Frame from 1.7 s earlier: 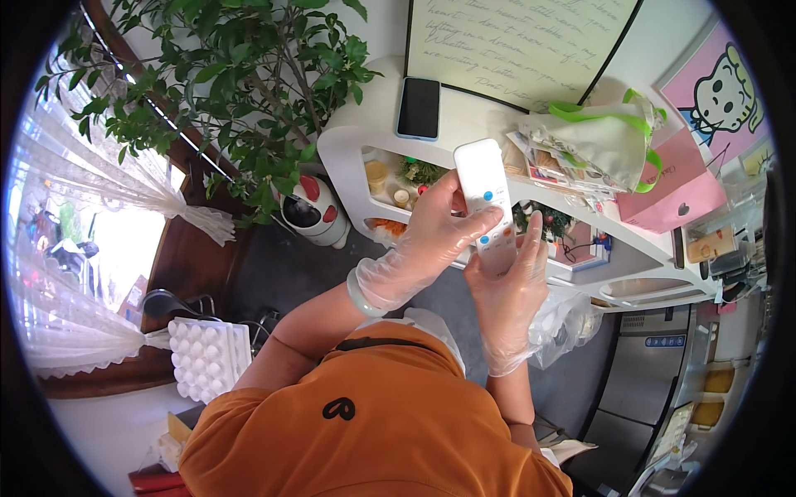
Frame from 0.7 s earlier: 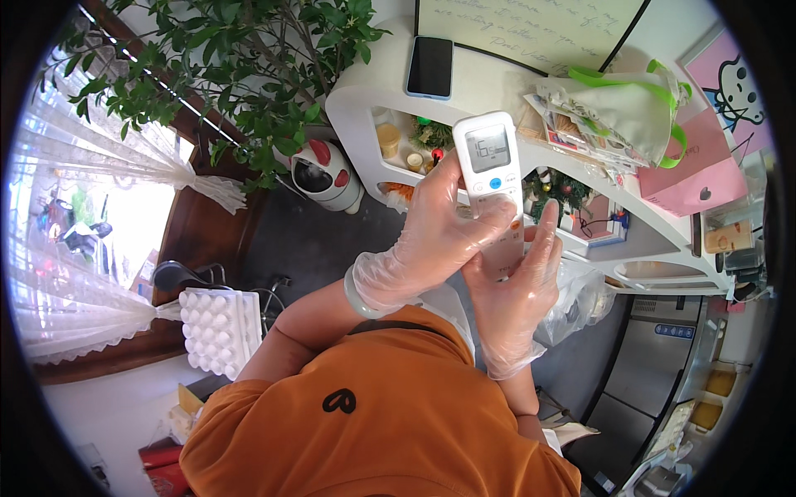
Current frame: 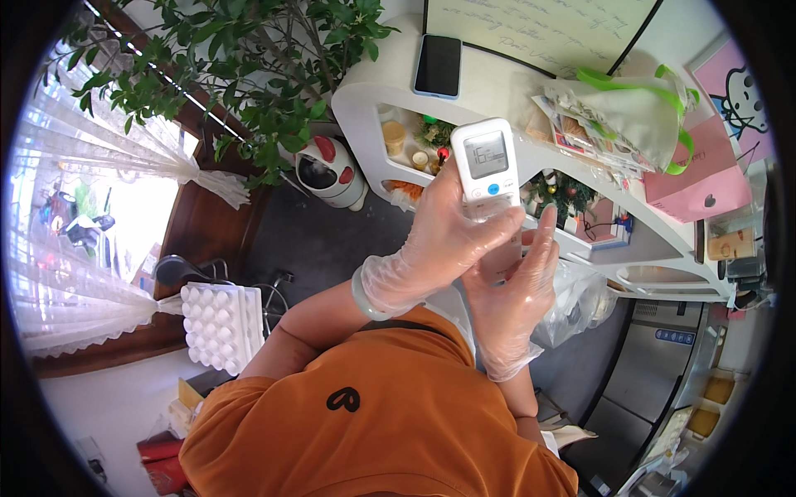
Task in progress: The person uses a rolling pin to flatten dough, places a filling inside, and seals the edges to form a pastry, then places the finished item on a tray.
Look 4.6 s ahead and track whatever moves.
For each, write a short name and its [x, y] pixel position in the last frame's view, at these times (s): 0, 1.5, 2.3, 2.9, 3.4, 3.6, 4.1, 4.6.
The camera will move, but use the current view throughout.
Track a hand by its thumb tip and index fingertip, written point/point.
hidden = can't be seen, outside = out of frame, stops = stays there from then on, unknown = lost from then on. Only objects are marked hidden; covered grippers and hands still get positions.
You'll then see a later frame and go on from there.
white remote control: [490, 199] [596, 185] [642, 196] [640, 189] [607, 166] [556, 97] [489, 71] hidden
left hand: [514, 213]/[499, 169] [588, 191]/[573, 173] [624, 197]/[613, 178] [623, 193]/[611, 177] [573, 205]/[549, 148] [464, 231]/[438, 192] [327, 274]/[315, 254] [193, 321]/[192, 313]
right hand: [476, 256]/[552, 205] [541, 236]/[616, 194] [565, 241]/[643, 202] [568, 239]/[643, 196] [556, 216]/[624, 170] [533, 146]/[577, 106] [498, 93]/[526, 67] [307, 236]/[314, 231]

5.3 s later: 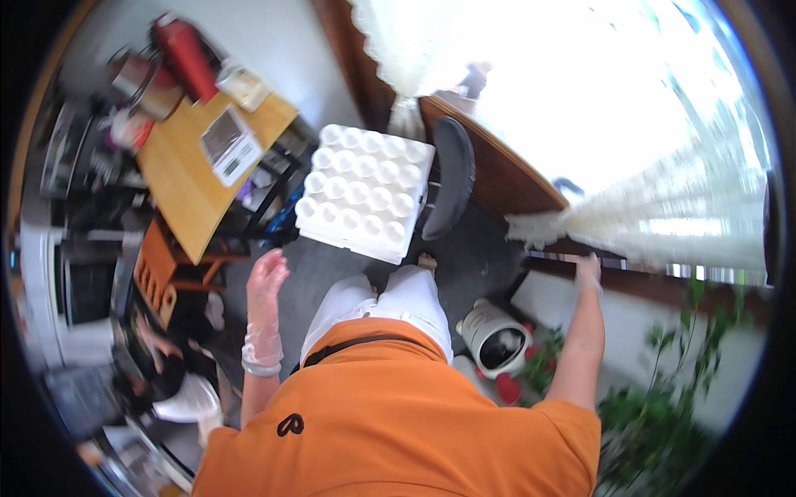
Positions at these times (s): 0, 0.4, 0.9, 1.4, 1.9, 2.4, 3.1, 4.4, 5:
left hand: [282, 266]/[279, 251] [330, 269]/[323, 254] [318, 282]/[308, 275] [272, 340]/[266, 331] [242, 477]/[238, 462] outside [196, 492]/[199, 488] outside [178, 494]/[179, 493]
right hand: [579, 256]/[586, 256] [606, 262]/[605, 263] [536, 206]/[535, 210] [439, 197]/[442, 201] [241, 419]/[241, 404] outside outside [194, 494]/[195, 492] [164, 466]/[164, 465]

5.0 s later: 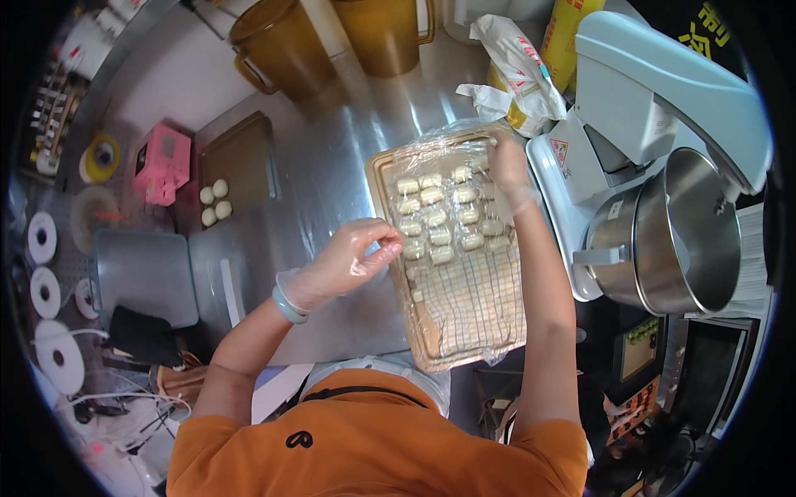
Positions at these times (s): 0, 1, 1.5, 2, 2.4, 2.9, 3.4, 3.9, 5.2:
clear plastic wrap sheet: [455, 224] [461, 226] [459, 227] [458, 227] [455, 220] [449, 223] [470, 217] stops
piece of pale dough: hidden [498, 151] [497, 152] [495, 151] [486, 127] [367, 130] [276, 236] [249, 308] hidden
left hand: [398, 248]/[396, 245] [485, 147]/[504, 146] [487, 148]/[499, 146] [487, 147]/[493, 148] [476, 131]/[484, 127] [348, 138]/[379, 141] [266, 236]/[300, 234] [247, 309]/[270, 298] [292, 317]/[282, 298]
right hand: [489, 147]/[489, 138] [515, 185]/[515, 179] [516, 180]/[516, 173] [515, 174]/[514, 167] [503, 148]/[504, 141] [464, 124]/[475, 98] [304, 202]/[307, 184] [252, 301]/[265, 275] [285, 335]/[288, 305]

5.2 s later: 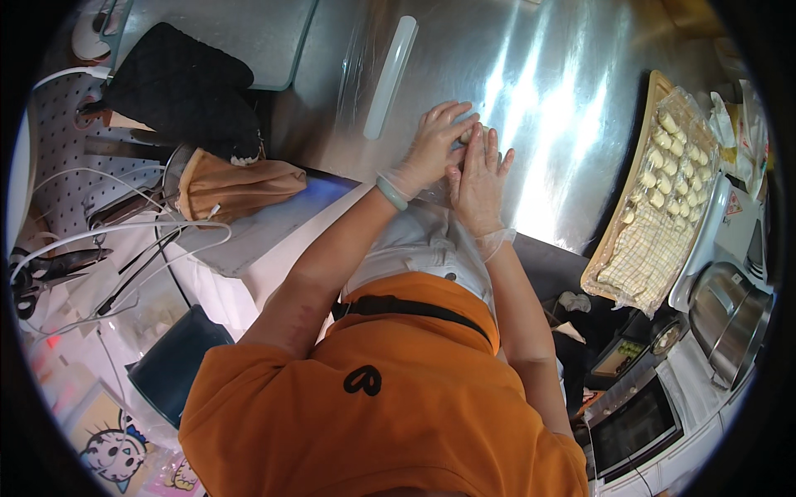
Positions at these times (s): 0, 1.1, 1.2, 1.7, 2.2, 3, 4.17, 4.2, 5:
translucent white rolling pin: [391, 77] [391, 77] [391, 77] [391, 77] [391, 77] [438, 122] [476, 145] [476, 145] [476, 155]
left hand: [465, 144]/[474, 115] [486, 173]/[472, 118] [483, 171]/[471, 118] [525, 127]/[519, 80] [511, 103]/[498, 56] [434, 127]/[420, 117] [471, 124]/[477, 87] [469, 126]/[475, 88] [514, 137]/[540, 114]
right hand: [447, 164]/[478, 129] [467, 163]/[481, 128] [467, 164]/[479, 128] [520, 190]/[550, 157] [547, 143]/[577, 110] [459, 124]/[455, 115] [497, 156]/[523, 132] [495, 158]/[522, 134] [468, 190]/[494, 182]

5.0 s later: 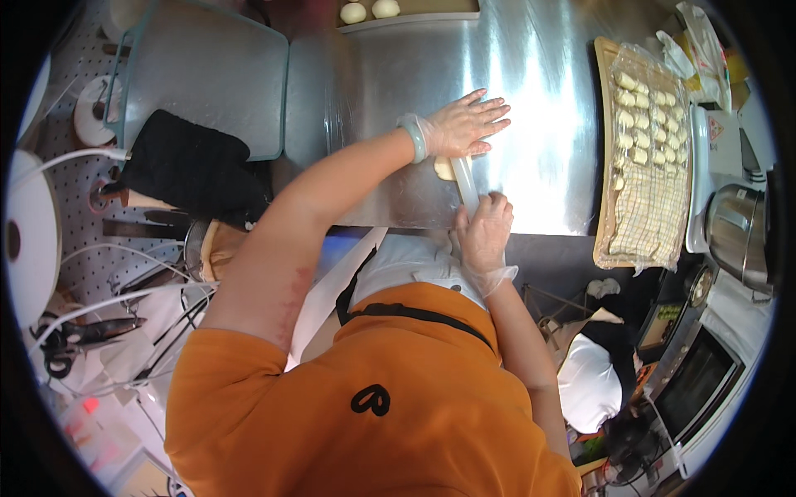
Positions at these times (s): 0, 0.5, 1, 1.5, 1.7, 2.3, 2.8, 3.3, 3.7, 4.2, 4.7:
translucent white rolling pin: [463, 174] [438, 167] [451, 183] [483, 172] [469, 148] [436, 136] [433, 130] [456, 150] [449, 126] [465, 156] [469, 131]
left hand: [491, 146]/[508, 118] [452, 148]/[473, 117] [465, 163]/[480, 127] [507, 125]/[509, 90] [453, 101]/[432, 69] [422, 132]/[387, 109] [397, 93]/[362, 79] [435, 131]/[403, 107] [420, 81]/[385, 61] [461, 130]/[442, 92] [471, 73]/[448, 38]
right hand: [464, 207]/[485, 193] [438, 198]/[448, 171] [451, 214]/[470, 185] [491, 199]/[502, 185] [500, 164]/[502, 151] [445, 123]/[455, 102] [460, 125]/[458, 113] [468, 136]/[474, 106] [469, 123]/[468, 100] [485, 160]/[497, 140] [494, 156]/[495, 133]

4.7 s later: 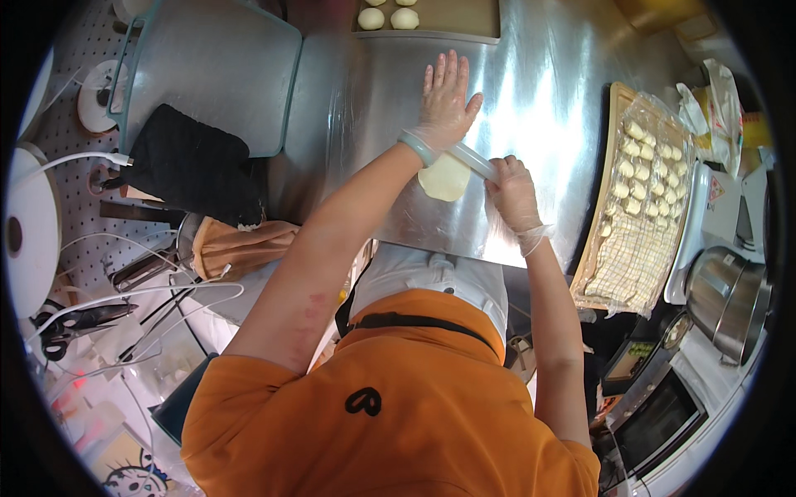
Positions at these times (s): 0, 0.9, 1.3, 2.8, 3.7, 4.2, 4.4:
translucent white rolling pin: [468, 157] [472, 172] [451, 178] [456, 195] [437, 207] [448, 190] [462, 184]
left hand: [480, 99]/[463, 60] [506, 111]/[504, 75] [460, 141]/[469, 108] [439, 181]/[416, 152] [440, 175]/[442, 140] [425, 171]/[406, 137] [445, 176]/[423, 146]
right hand: [488, 185]/[493, 163] [489, 201]/[502, 188] [466, 206]/[481, 183] [469, 199]/[473, 160] [453, 226]/[471, 194] [493, 185]/[480, 170] [484, 181]/[473, 157]

